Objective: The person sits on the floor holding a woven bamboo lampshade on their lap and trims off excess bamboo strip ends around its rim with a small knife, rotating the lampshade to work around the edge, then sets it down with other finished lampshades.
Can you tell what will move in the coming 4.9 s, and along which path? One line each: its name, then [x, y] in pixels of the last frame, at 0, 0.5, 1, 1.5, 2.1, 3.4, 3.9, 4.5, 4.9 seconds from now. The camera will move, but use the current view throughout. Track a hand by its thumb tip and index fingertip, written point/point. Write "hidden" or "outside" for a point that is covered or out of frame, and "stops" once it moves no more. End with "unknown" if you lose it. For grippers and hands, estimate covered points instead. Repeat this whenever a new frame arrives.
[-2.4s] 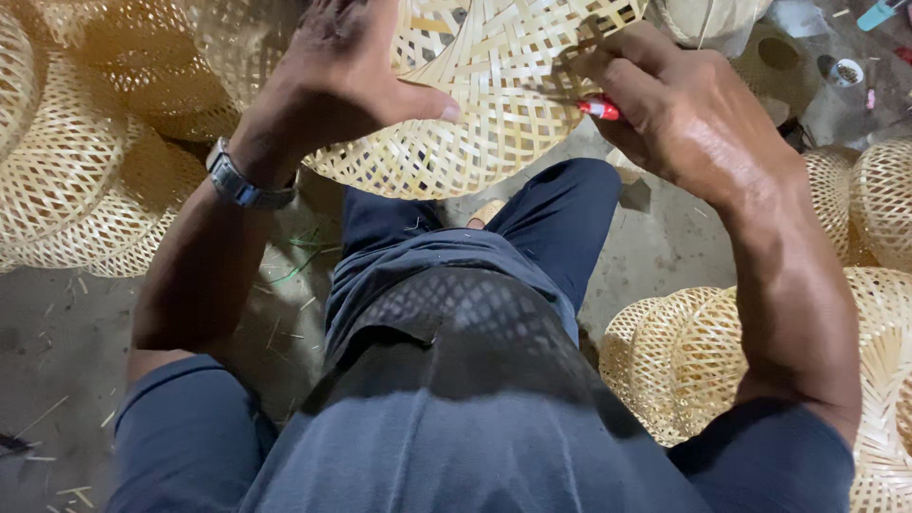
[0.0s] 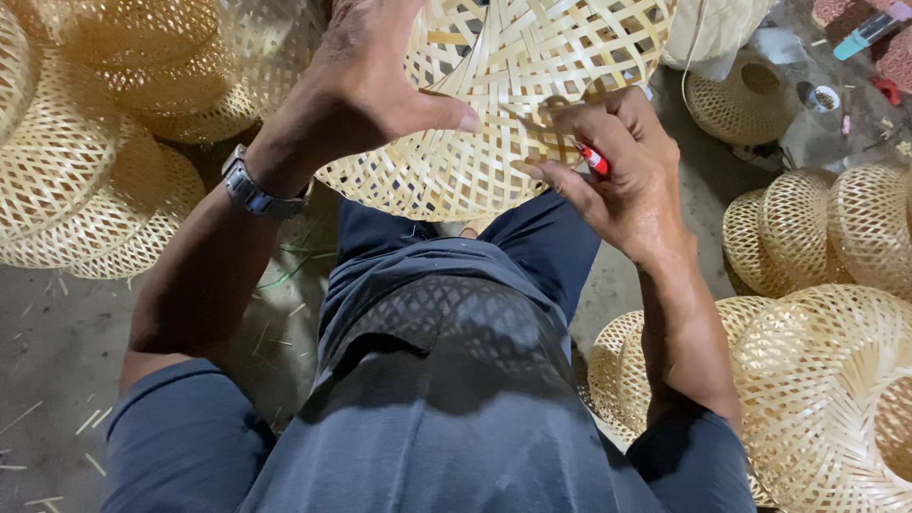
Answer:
woven bamboo lampshade: [449, 64] [441, 66] [438, 70] [454, 24] [425, 27] [387, 27] [391, 22] [396, 48] [396, 30]
small knife with red band: [594, 161] [582, 158] [553, 172] [593, 167] [567, 199] [582, 113] [570, 117] [517, 163] [604, 198]
right hand: [538, 170]/[565, 119] [524, 170]/[551, 130] [555, 169]/[549, 138] [580, 124]/[584, 133] [568, 158]/[551, 156] [556, 114]/[608, 45] [540, 118]/[586, 45] [490, 169]/[471, 133] [636, 114]/[667, 73]

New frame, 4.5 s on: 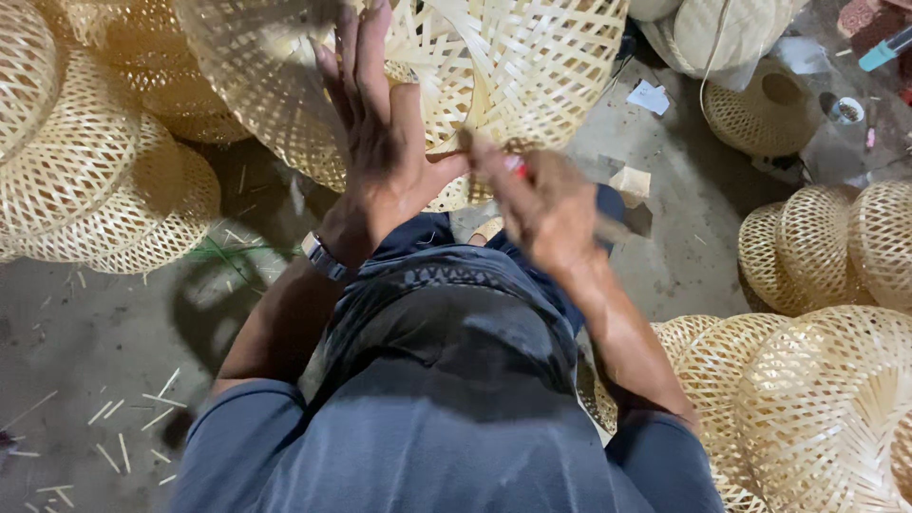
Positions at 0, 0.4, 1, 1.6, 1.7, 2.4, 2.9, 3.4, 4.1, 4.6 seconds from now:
woven bamboo lampshade: [406, 57] [407, 40] [437, 64] [437, 59] [436, 65] [449, 88] [458, 84] [462, 76] [467, 64] [463, 60]
small knife with red band: [524, 174] [613, 210] [577, 195] [607, 182] [604, 181] [595, 165] [593, 172] [639, 159] [608, 171] [642, 157]
left hand: [474, 158]/[417, 89] [453, 152]/[397, 58] [450, 99]/[395, 83] [435, 58]/[379, 51] [440, 58]/[383, 53] [442, 73]/[415, 16] [449, 72]/[426, 20] [450, 75]/[421, 7] [455, 85]/[396, 35] [457, 83]/[396, 42]
right hand: [497, 179]/[478, 143] [648, 127]/[681, 86] [551, 156]/[573, 118] [573, 155]/[595, 119] [573, 156]/[589, 121] [567, 163]/[568, 116] [568, 160]/[566, 127] [597, 149]/[608, 109] [574, 155]/[575, 126] [593, 142]/[609, 102]

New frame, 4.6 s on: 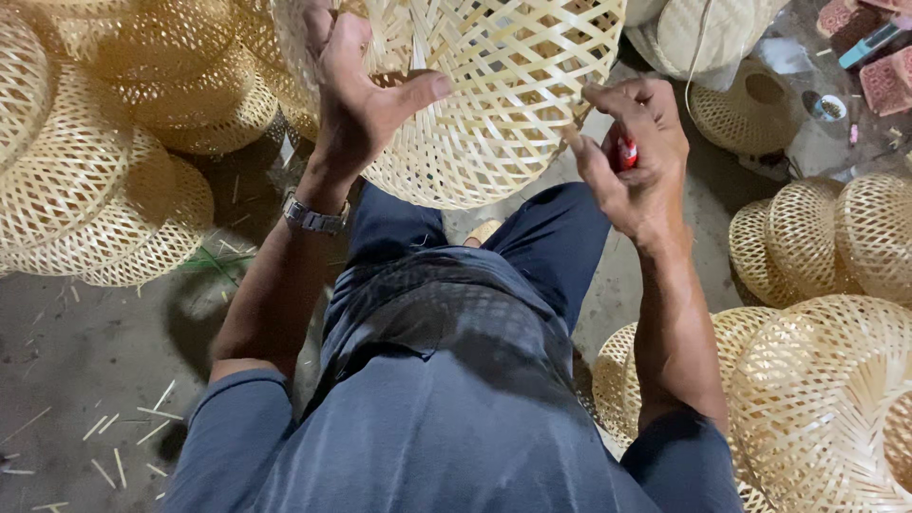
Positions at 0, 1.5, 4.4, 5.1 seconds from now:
woven bamboo lampshade: [450, 64] [432, 69] [228, 83] [271, 178]
small knife with red band: [627, 154] [568, 163] [618, 251] [643, 254]
left hand: [445, 86]/[384, 48] [438, 94]/[380, 55] [186, 86]/[123, 57] [333, 181]/[270, 148]
right hand: [579, 140]/[593, 101] [546, 156]/[554, 119] [607, 219]/[592, 214] [628, 215]/[617, 212]

